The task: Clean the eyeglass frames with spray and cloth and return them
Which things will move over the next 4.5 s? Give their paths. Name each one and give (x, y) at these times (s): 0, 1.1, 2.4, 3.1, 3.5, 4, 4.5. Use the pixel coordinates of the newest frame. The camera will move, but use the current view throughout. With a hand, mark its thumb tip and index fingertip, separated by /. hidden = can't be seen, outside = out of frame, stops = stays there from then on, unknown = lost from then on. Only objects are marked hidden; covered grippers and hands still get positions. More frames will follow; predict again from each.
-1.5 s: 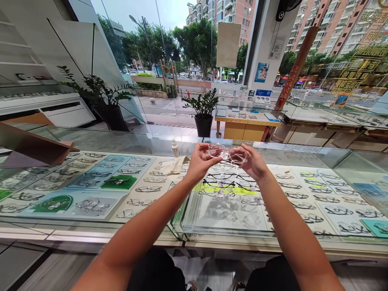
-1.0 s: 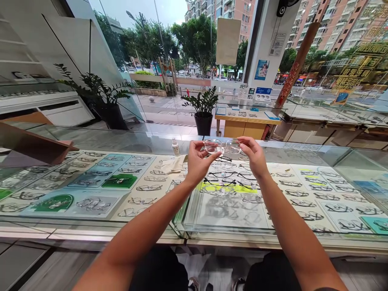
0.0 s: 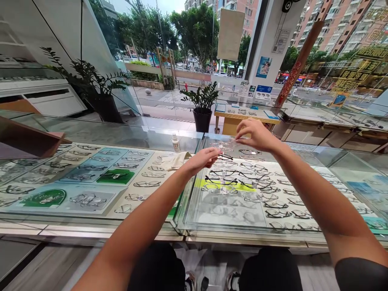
clear pinkish eyeglass frames: (228, 150) (225, 184) hidden hidden hidden hidden hidden
left hand: (222, 151)/(222, 156) (220, 191)/(219, 187) (225, 154)/(222, 155) (219, 151)/(215, 152) (220, 149)/(216, 151) (222, 151)/(218, 153) (222, 151)/(219, 152)
right hand: (234, 143)/(234, 143) (255, 141)/(251, 143) (227, 158)/(227, 159) (245, 147)/(242, 147) (232, 157)/(225, 150) (230, 159)/(222, 152) (229, 158)/(224, 150)

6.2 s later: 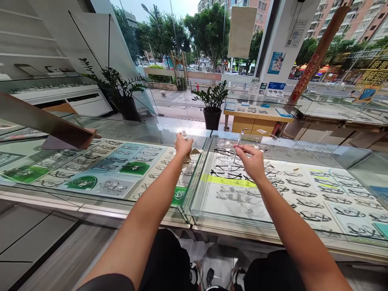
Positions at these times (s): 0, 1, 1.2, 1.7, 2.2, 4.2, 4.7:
clear round eyeglass frames: (238, 147) (230, 155) (228, 156) (234, 153) (237, 148) (238, 146) (234, 148)
small spray bottle: (184, 138) (218, 147) (217, 148) (221, 154) (192, 131) hidden (184, 138)
beige cleaning cloth: (192, 155) (192, 155) (192, 155) (192, 155) (192, 155) (197, 148) (220, 150)
left hand: (193, 140)/(184, 133) (223, 141)/(219, 153) (224, 142)/(219, 153) (231, 153)/(223, 160) (200, 134)/(194, 129) (203, 131)/(197, 134) (221, 139)/(213, 139)
right hand: (236, 148)/(233, 148) (229, 153)/(224, 158) (227, 154)/(223, 159) (237, 146)/(230, 148) (240, 145)/(233, 147) (243, 143)/(236, 146) (240, 144)/(231, 147)

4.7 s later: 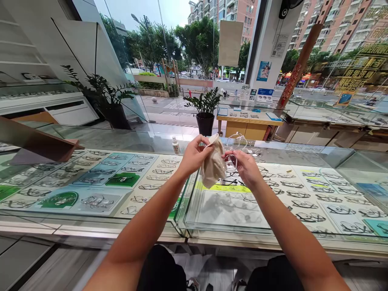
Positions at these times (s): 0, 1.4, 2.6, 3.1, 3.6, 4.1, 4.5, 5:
beige cleaning cloth: (213, 162) (215, 170) (225, 169) (225, 169) (220, 170) (222, 174) (219, 157) (219, 167)
left hand: (215, 147)/(207, 146) (220, 149)/(217, 152) (234, 157)/(233, 155) (234, 157)/(231, 157) (231, 156)/(229, 157) (225, 151)/(229, 157) (212, 142)/(216, 150) (222, 149)/(222, 154)
right hand: (234, 151)/(225, 153) (232, 151)/(225, 155) (231, 152)/(224, 150) (231, 152)/(228, 150) (230, 154)/(227, 152) (229, 155)/(226, 153) (230, 156)/(226, 157) (219, 169)/(215, 163)

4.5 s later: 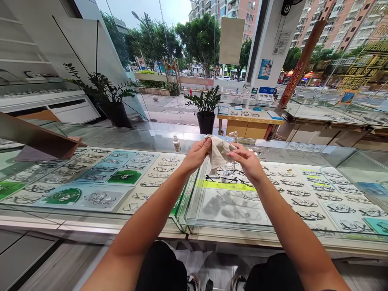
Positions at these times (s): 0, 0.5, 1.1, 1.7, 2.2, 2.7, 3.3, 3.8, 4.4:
clear round eyeglass frames: (230, 149) (225, 155) (222, 156) (225, 150) (240, 146) (235, 150) (233, 156) (228, 145) (238, 104)
beige cleaning cloth: (219, 154) (219, 164) (213, 165) (216, 155) (184, 160) (170, 168) stops
left hand: (212, 139)/(216, 147) (223, 147)/(223, 152) (218, 143)/(219, 154) (207, 135)/(210, 143) (198, 144)/(191, 154) (215, 147)/(209, 130) (230, 165)/(228, 147) (220, 154)/(207, 136) (228, 112)/(215, 100)
right hand: (231, 154)/(227, 154) (220, 166)/(215, 161) (221, 162)/(219, 165) (226, 156)/(223, 160) (244, 144)/(243, 148) (242, 148)/(242, 153) (235, 159)/(237, 166) (237, 158)/(248, 138) (252, 116)/(259, 100)

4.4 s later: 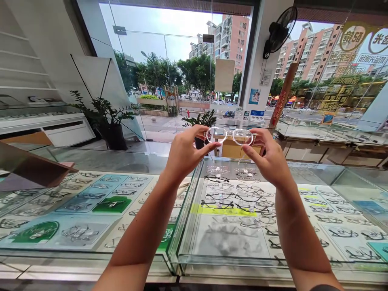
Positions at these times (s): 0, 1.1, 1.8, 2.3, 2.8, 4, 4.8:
left hand: (222, 144)/(211, 133) (218, 145)/(212, 133) (220, 145)/(213, 134) (219, 141)/(213, 125) (218, 141)/(207, 124) (219, 141)/(209, 126) (218, 143)/(205, 127)
right hand: (243, 146)/(248, 133) (241, 146)/(246, 133) (241, 145)/(242, 134) (241, 143)/(245, 127) (239, 143)/(244, 126) (237, 143)/(241, 129) (248, 136)/(243, 133)

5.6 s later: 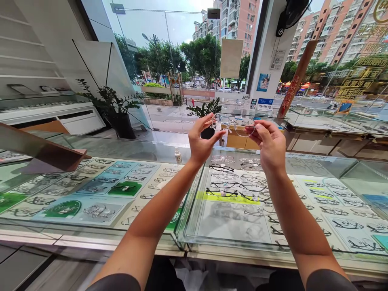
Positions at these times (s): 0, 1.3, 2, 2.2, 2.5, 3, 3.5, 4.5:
clear round eyeglass frames: (232, 125) (227, 166) (226, 165) (227, 168) (229, 191) (227, 201) hidden hidden
black eyeglass frames: (222, 193) (222, 193) (222, 193) (222, 193) hidden hidden hidden (224, 160)
left hand: (225, 132)/(214, 113) (228, 170)/(225, 148) (228, 164)/(225, 165) (226, 167)/(223, 170) (223, 197)/(222, 199) (222, 203)/(223, 204) (223, 191)/(223, 190) (224, 161)/(223, 161)
right hand: (257, 123)/(253, 122) (233, 165)/(232, 168) (227, 164)/(225, 166) (247, 154)/(243, 152) (253, 148)/(253, 161) (248, 151)/(253, 166) (244, 154)/(252, 166) (227, 163)/(228, 162)

